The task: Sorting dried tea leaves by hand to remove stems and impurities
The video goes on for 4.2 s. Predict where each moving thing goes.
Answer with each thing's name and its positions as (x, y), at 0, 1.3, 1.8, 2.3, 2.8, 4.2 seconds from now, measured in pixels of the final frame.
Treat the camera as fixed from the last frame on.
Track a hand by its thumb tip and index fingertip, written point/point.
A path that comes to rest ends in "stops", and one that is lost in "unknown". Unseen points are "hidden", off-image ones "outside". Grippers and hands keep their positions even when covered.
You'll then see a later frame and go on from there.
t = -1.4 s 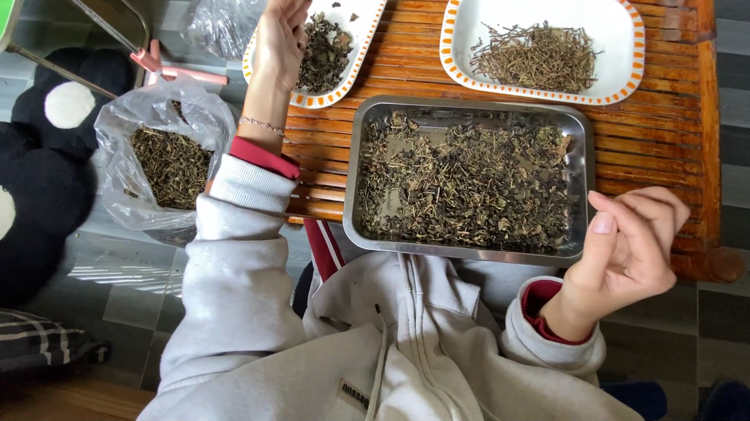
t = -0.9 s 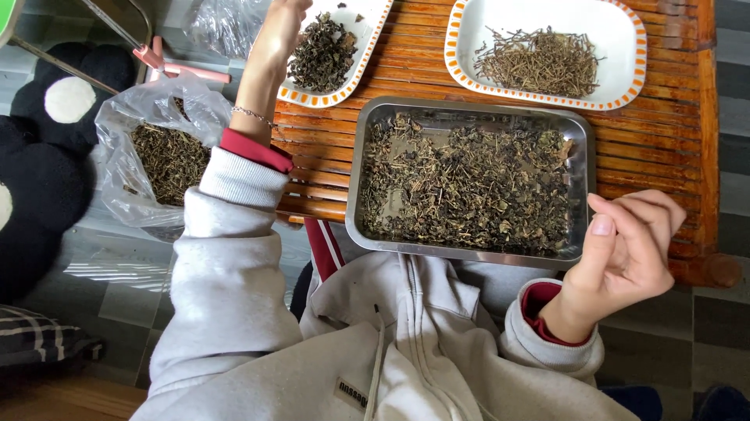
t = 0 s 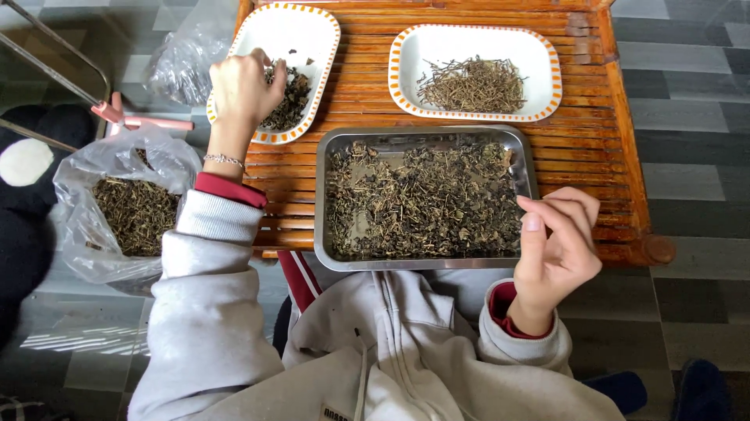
left hand: (280, 59)/(262, 74) (265, 106)/(295, 18) (394, 173)/(396, 104) (366, 203)/(374, 151) (393, 237)/(390, 175) (414, 192)/(422, 178)
right hand: (532, 211)/(520, 200) (445, 234)/(441, 225) (439, 242)/(437, 231) (482, 230)/(481, 213) (458, 240)/(463, 189) (425, 210)/(421, 186)

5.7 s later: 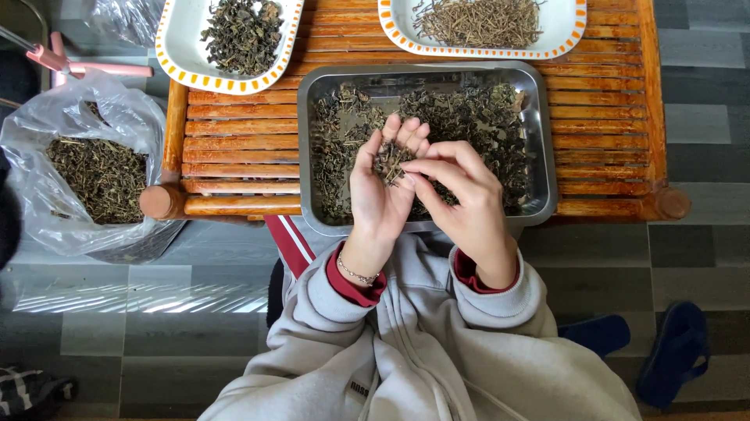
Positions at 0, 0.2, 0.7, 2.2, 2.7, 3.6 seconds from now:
handful of dried tea leaves and stems: (393, 161) (391, 163) (394, 165) (391, 166) (383, 164) (397, 178)
left hand: (378, 134)/(398, 116) (379, 136)/(399, 117) (382, 134)/(411, 99) (380, 143)/(402, 103) (372, 142)/(391, 101) (382, 143)/(426, 115)
right hand: (412, 171)/(405, 164) (415, 171)/(410, 158) (426, 175)/(426, 160) (426, 163)/(422, 157) (411, 170)/(406, 161) (417, 174)/(415, 158)

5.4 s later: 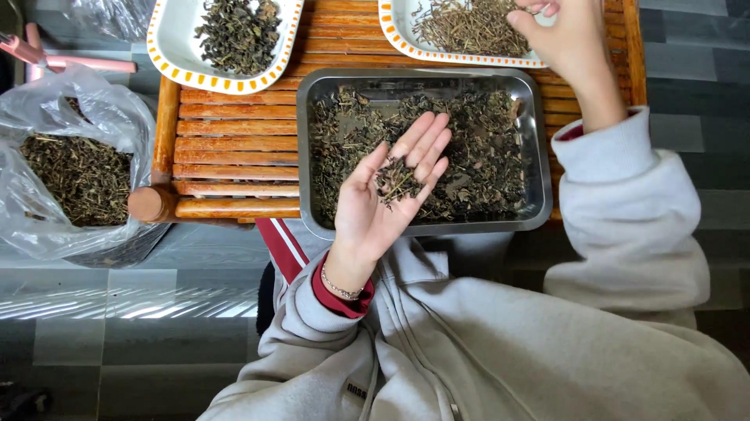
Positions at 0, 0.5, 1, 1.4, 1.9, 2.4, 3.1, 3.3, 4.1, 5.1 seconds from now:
left hand: (386, 145)/(430, 115) (382, 145)/(418, 143) (385, 143)/(408, 144) (384, 144)/(412, 142) (386, 141)/(415, 123) (388, 152)/(403, 115) (385, 155)/(397, 121) (386, 157)/(399, 124) (389, 144)/(410, 111) (401, 141)/(421, 140)
right hand: (510, 14)/(514, 1) (403, 202)/(394, 184) (394, 194)/(389, 183) (391, 183)/(395, 178) (407, 157)/(398, 147) (410, 149)/(410, 145) (415, 135)/(418, 132) (416, 128)/(416, 125) (438, 100)/(437, 84) (414, 122)/(405, 112)

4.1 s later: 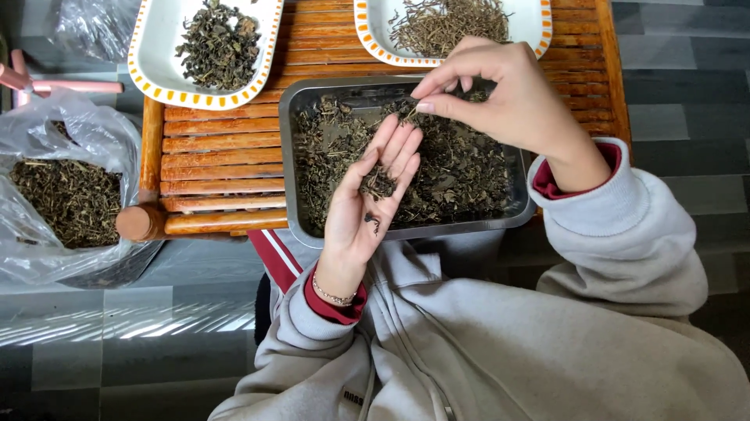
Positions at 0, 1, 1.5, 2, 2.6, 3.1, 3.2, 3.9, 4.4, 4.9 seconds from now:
handful of dried tea leaves and stems: (377, 182) (393, 186) (387, 182) (382, 179) (372, 180) (373, 189) (373, 189) hidden hidden hidden
left hand: (375, 154)/(394, 120) (387, 150)/(407, 148) (384, 158)/(402, 136) (374, 151)/(397, 112) (355, 141)/(392, 113) (361, 147)/(396, 132) (361, 147)/(387, 143) (367, 163)/(385, 156) (355, 157)/(374, 156) (360, 145)/(369, 134)
right hand: (419, 109)/(417, 94) (396, 132)/(387, 123) unknown

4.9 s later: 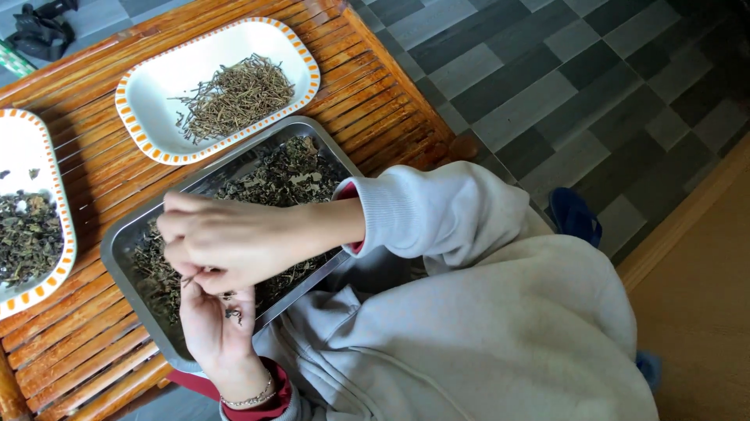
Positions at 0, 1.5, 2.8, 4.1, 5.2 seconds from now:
left hand: (190, 265)/(192, 251) (194, 271)/(201, 240) (205, 265)/(207, 241) (208, 262)/(216, 234) (200, 266)/(217, 233)
right hand: (198, 277)/(206, 270) (193, 257)/(188, 252) (171, 268)/(181, 261) unknown

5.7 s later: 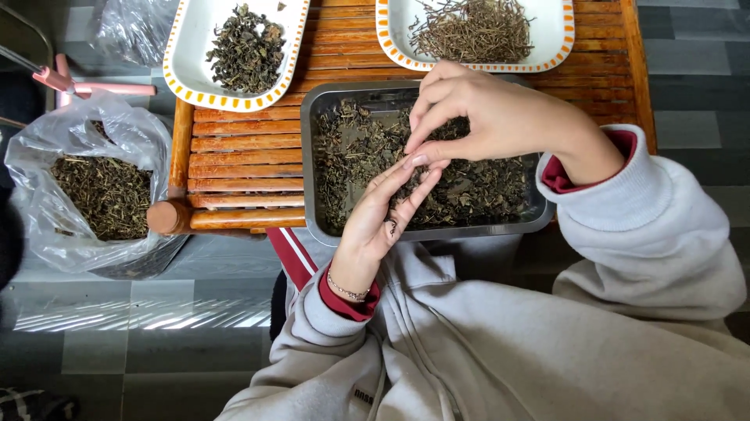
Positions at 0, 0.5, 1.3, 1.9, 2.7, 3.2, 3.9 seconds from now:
left hand: (411, 161)/(430, 150) (412, 161)/(430, 154) (418, 165)/(434, 149) (416, 162)/(432, 153) (408, 157)/(417, 142) (411, 161)/(427, 146) (408, 157)/(416, 144)
right hand: (419, 159)/(408, 155) (422, 158)/(425, 158) (429, 147)/(434, 148) (423, 144)/(433, 143) (423, 132)/(436, 121) (419, 149)/(432, 143) (429, 138)/(450, 158)

